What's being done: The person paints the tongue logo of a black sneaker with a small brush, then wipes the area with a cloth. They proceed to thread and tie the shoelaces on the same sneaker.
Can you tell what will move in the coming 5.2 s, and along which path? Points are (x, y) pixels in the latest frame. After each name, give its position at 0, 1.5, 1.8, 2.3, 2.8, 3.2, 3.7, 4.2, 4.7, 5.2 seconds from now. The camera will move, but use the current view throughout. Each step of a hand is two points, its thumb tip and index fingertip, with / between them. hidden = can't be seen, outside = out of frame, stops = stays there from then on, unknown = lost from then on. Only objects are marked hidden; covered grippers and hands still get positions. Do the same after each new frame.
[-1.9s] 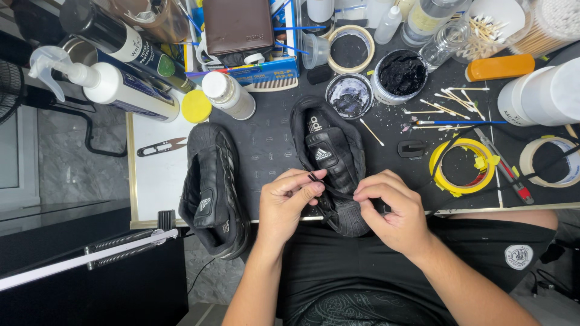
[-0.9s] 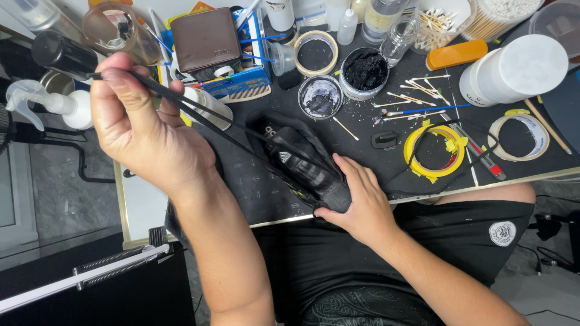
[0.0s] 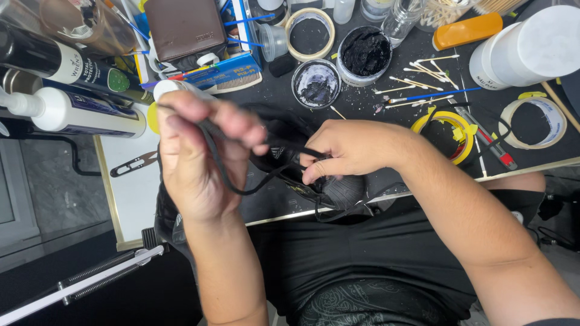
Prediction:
black Adidas sneaker: (299, 163) (297, 148) (297, 147) (303, 147) (300, 146) (297, 147) (297, 152) (296, 147) (300, 151) (292, 148)
black shoelace: (237, 186) (361, 175) (358, 160) (296, 137) (192, 139) (141, 156) (306, 137) (298, 146) (272, 125) (267, 133)
left hand: (180, 111)/(212, 99) (332, 179)/(333, 168) (334, 172)/(331, 166) (292, 144)/(300, 147) (79, 118)/(114, 119) outside (300, 188)/(291, 147) (280, 159)/(277, 155) (246, 124)/(244, 119) (306, 193)/(306, 181)
right hand: (309, 181)/(314, 180) (391, 191)/(390, 180) (366, 181)/(396, 135) (334, 199)/(373, 141) (333, 195)/(374, 146) (329, 196)/(361, 162) (338, 195)/(369, 158) (330, 197)/(369, 124) (329, 195)/(347, 147) (342, 188)/(330, 168)

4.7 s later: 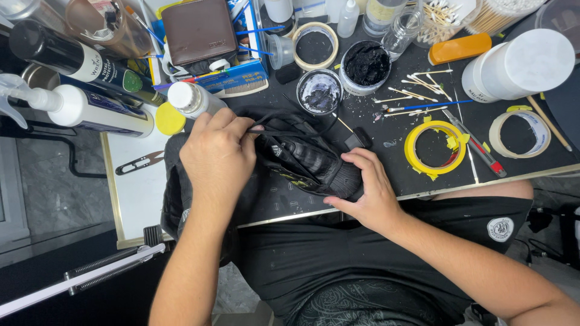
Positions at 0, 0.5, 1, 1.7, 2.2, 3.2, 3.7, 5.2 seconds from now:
black Adidas sneaker: (302, 158) (294, 155) (289, 156) (290, 158) (289, 143) (287, 139) (284, 132) (284, 143)
black shoelace: (276, 131) (271, 139) (266, 135) (250, 133) (246, 115) (310, 166) (336, 155) (276, 164)
left hand: (252, 130)/(250, 126) (308, 197)/(308, 185) (310, 200)/(305, 197) (305, 202)/(298, 201) (300, 201)/(295, 199) (326, 206)/(323, 202) (307, 154)/(306, 146) (308, 201)/(289, 185)
right hand: (329, 201)/(347, 155) (342, 194)/(330, 174) (321, 185)/(303, 173) (285, 171)/(280, 162) (287, 152)/(275, 148) (310, 176)/(304, 161) (336, 180)/(327, 147) (307, 168)/(303, 159)

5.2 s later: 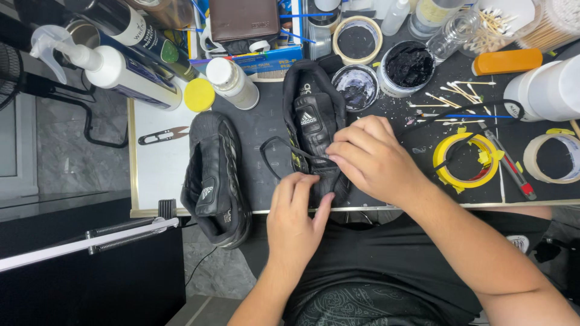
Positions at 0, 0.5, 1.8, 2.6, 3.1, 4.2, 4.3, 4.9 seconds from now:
black shoelace: (304, 154) (313, 157) (303, 157) (305, 156) (310, 155) (373, 159) (374, 161) (395, 160)
left hand: (331, 196)/(315, 177) (330, 208)/(325, 205) (292, 177)/(291, 169) (303, 168)/(299, 158) (311, 174)/(312, 157) (334, 169)/(325, 155) (334, 169)/(327, 157) (313, 178)/(303, 170)
right hand: (335, 162)/(333, 153) (362, 172)/(357, 161) (318, 178)/(312, 165) (316, 172)/(313, 158) (316, 170)/(316, 159) (428, 149)/(422, 147) (429, 144)/(426, 143) (538, 112)/(544, 107)

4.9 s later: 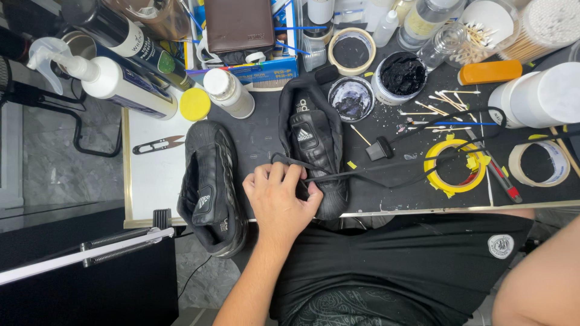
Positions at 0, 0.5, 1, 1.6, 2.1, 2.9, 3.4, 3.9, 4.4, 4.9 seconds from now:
black Adidas sneaker: (314, 148) (319, 151) (321, 150) (323, 150) (321, 148) (323, 149) (324, 151) (324, 154) (328, 151) (323, 149)
black shoelace: (390, 166) (346, 172) (371, 157) (392, 152) (348, 178) (354, 183) (351, 179) (348, 183) (352, 177) (355, 185)
left hand: (310, 185)/(301, 178) (331, 189)/(321, 173) (336, 187)/(324, 180) (331, 185)/(322, 175) (325, 191)/(324, 181) (318, 194)/(318, 185) (325, 191)/(325, 175) (321, 187)/(319, 186) (324, 193)/(324, 183) (328, 190)/(327, 181)
right hand: (525, 120)/(531, 116) (351, 182)/(351, 160) (410, 138)/(408, 133) (437, 132)/(438, 136) (356, 177)/(350, 152) (356, 190)/(381, 190) (357, 180)/(383, 184) (358, 178)/(384, 190) (375, 169)/(382, 183) (364, 184)/(391, 204)

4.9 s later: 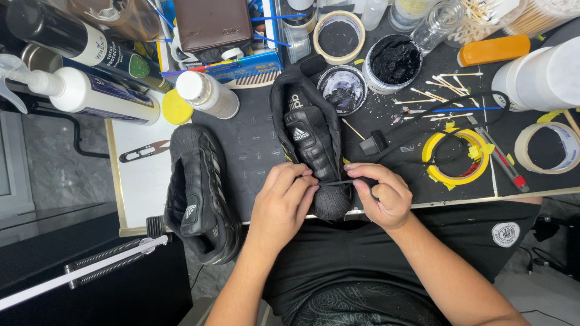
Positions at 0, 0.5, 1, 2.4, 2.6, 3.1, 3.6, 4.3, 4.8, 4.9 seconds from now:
black shoelace: (343, 182) (352, 200) (210, 212) (257, 141) (254, 141) (250, 142) (254, 202) (273, 161) stops
left hand: (315, 189)/(313, 180) (345, 201)/(343, 186) (105, 229)/(90, 212) (338, 169)/(337, 157) (336, 171)/(335, 162) (294, 169)/(295, 165) (93, 257)/(89, 251) (247, 164)/(239, 163) (236, 156)/(229, 160) (230, 156)/(223, 157)
right hand: (352, 180)/(381, 198) (340, 206)/(360, 193) (449, 137)/(443, 125) (349, 168)/(351, 161) (345, 167)/(348, 162) (337, 154)/(333, 147) (340, 149)/(338, 147) (343, 156)/(340, 156) stops

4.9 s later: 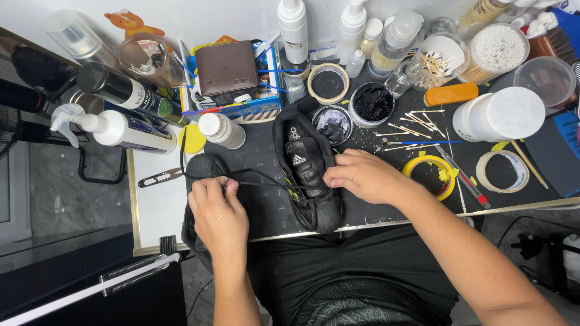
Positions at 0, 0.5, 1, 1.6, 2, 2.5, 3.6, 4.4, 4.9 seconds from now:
black shoelace: (274, 185) (280, 190) (285, 189) (309, 196) (308, 196) (313, 204) (337, 207) (347, 197) (332, 209)
left hand: (234, 182)/(227, 183) (253, 192)/(247, 189) (247, 190)/(241, 191) (245, 207)/(239, 206) (245, 205)/(237, 207) (256, 217)/(251, 215) (311, 203)/(316, 193) (322, 201)/(320, 194) (310, 197)/(318, 187)
right hand: (332, 183)/(332, 184) (338, 174)/(334, 170) (328, 232)/(327, 224) (376, 194)/(370, 175) (386, 193)/(384, 183) (363, 210)/(362, 195) (338, 208)/(336, 200) (346, 195)/(344, 192) (327, 217)/(327, 205)

